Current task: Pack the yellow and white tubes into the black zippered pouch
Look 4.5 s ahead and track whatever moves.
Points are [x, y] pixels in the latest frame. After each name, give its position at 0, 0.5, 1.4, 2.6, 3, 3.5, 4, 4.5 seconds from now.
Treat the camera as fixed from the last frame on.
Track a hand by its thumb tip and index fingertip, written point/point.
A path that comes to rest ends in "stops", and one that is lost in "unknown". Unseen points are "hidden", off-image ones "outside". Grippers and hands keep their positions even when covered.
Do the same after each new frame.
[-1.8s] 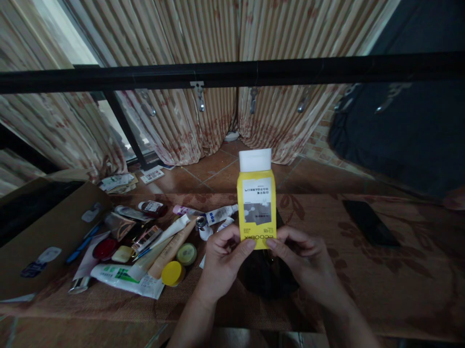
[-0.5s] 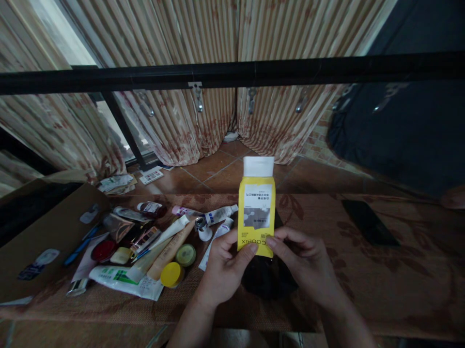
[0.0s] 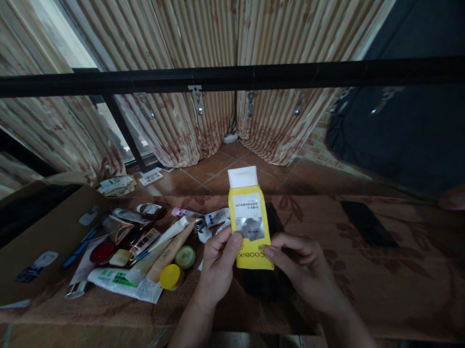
yellow tube with white cap: [249, 219] [253, 229] [259, 244] [260, 255] stops
left hand: [242, 236]/[253, 235] [242, 237]/[253, 245] [246, 240]/[251, 261] [246, 241]/[244, 267] [250, 242]/[250, 267] [250, 242]/[244, 268] [251, 242]/[248, 266] [252, 241]/[246, 264]
right hand: [264, 250]/[269, 264] [268, 246]/[273, 264] [270, 247]/[277, 269] [271, 247]/[282, 270] [272, 245]/[277, 268] [270, 245]/[282, 268] [269, 247]/[286, 268] [271, 241]/[281, 264]

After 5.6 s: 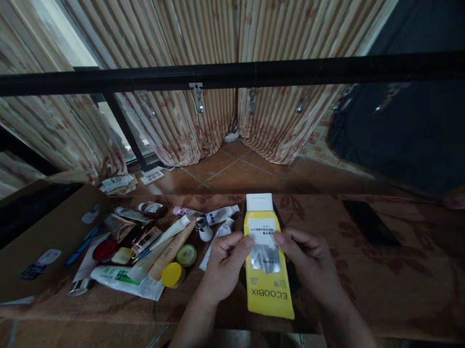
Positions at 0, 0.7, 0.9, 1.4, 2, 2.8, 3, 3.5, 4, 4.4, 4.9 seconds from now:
yellow tube with white cap: [265, 251] [265, 251] [265, 251] [266, 249] [276, 238] [267, 220] [263, 218] [272, 211] stops
left hand: [256, 239]/[250, 261] [255, 239]/[249, 262] [256, 239]/[255, 259] [255, 240]/[254, 261] [267, 252]/[261, 270] [259, 246]/[249, 263] [256, 242]/[247, 258] [264, 249]/[252, 267] [263, 249]/[250, 266] [268, 258]/[256, 265] [269, 258]/[266, 257]
right hand: [274, 237]/[280, 259] [272, 236]/[279, 257] [273, 236]/[278, 257] [274, 234]/[278, 255] [288, 224]/[288, 245] [276, 229]/[275, 242] [273, 234]/[270, 241] [281, 228]/[277, 227] [280, 227]/[274, 226] [282, 226]/[277, 226] [283, 225]/[280, 232]

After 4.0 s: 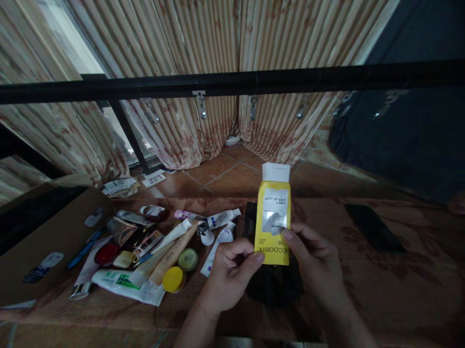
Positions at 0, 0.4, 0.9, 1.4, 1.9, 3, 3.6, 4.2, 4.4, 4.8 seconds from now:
yellow tube with white cap: [274, 215] [274, 215] [276, 215] [280, 212] [283, 211] [292, 238] [279, 256] [270, 248] [267, 257] [264, 249]
black zippered pouch: [273, 276] [273, 276] [273, 276] [273, 276] [273, 276] [273, 276] [263, 261] [263, 257] [264, 254] [270, 253]
left hand: [265, 254]/[252, 272] [270, 263]/[258, 270] [271, 263]/[268, 262] [266, 257]/[264, 258] [261, 254]/[262, 255] [259, 250]/[244, 226] [246, 247]/[244, 227] [250, 244]/[250, 229] [248, 244]/[249, 230] [245, 242]/[246, 230]
right hand: [281, 232]/[276, 231] [283, 230]/[278, 231] [285, 229]/[282, 237] [287, 228]/[283, 231] [289, 227]/[284, 227] [299, 234]/[302, 245] [282, 244]/[284, 263] [276, 242]/[280, 261] [270, 244]/[276, 263] [281, 234]/[281, 248]

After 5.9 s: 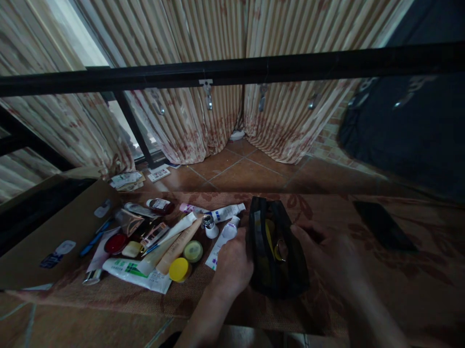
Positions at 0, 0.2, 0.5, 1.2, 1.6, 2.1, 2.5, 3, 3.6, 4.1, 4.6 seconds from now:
white tube with purple print: [221, 242] [221, 242] [221, 242] [221, 242] [221, 242] [221, 242] [221, 242] [231, 234] [242, 231] [267, 218] [313, 227]
black zippered pouch: [275, 247] [275, 248] [276, 247] [281, 248] [286, 250] [281, 251] stops
right hand: [293, 227]/[291, 232] [291, 228]/[291, 228] [293, 229]/[290, 226] [291, 226]/[291, 220] [290, 228]/[290, 218] [290, 225]/[287, 225] [293, 220]/[292, 226] [298, 219]/[297, 227] [300, 218]/[298, 226] [294, 219]/[290, 227] [290, 220]/[293, 242]

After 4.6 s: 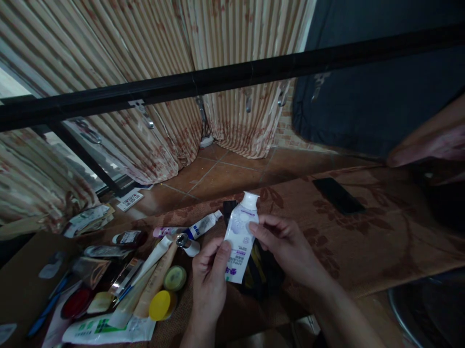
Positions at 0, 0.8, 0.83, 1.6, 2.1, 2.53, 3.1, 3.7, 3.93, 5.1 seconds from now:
white tube with purple print: [240, 238] [243, 244] [243, 244] [250, 251] [249, 251] [261, 228] [262, 224] [256, 224] stops
left hand: [230, 244]/[234, 244] [231, 249]/[237, 255] [231, 250]/[238, 255] [241, 257]/[242, 277] [240, 255]/[242, 274] [246, 256]/[250, 267] [242, 252]/[245, 269] [233, 249]/[237, 266] [235, 249]/[237, 265] [239, 248]/[242, 263]
right hand: [248, 223]/[257, 242] [254, 220]/[254, 237] [254, 220]/[255, 238] [258, 220]/[261, 241] [255, 219]/[259, 242] [274, 205]/[271, 221] [275, 203]/[271, 214] [272, 204]/[271, 223] [273, 204]/[270, 221] [269, 206]/[269, 224]

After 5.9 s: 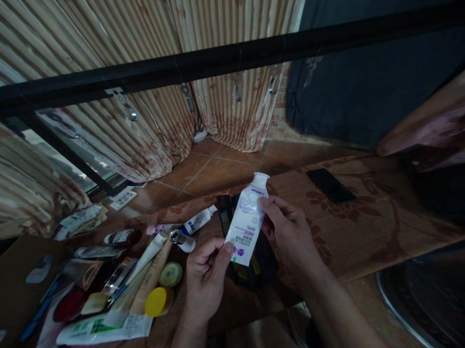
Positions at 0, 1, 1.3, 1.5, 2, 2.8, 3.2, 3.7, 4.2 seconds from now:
white tube with purple print: [247, 219] [246, 221] [246, 221] [246, 221] [246, 222] [246, 221] [246, 221] [246, 221] [245, 233]
left hand: [233, 245]/[237, 256] [234, 243]/[236, 255] [233, 244]/[236, 256] [233, 244]/[237, 256] [233, 244]/[236, 256] [234, 245]/[236, 256] [233, 244]/[236, 256] [230, 242]/[233, 258] [227, 248]/[230, 266]
right hand: [260, 198]/[260, 217] [260, 199]/[260, 217] [259, 199]/[258, 213] [259, 199]/[260, 216] [259, 199]/[260, 216] [259, 199]/[259, 215] [259, 199]/[259, 216] [258, 199]/[260, 217] [250, 222]/[244, 200]

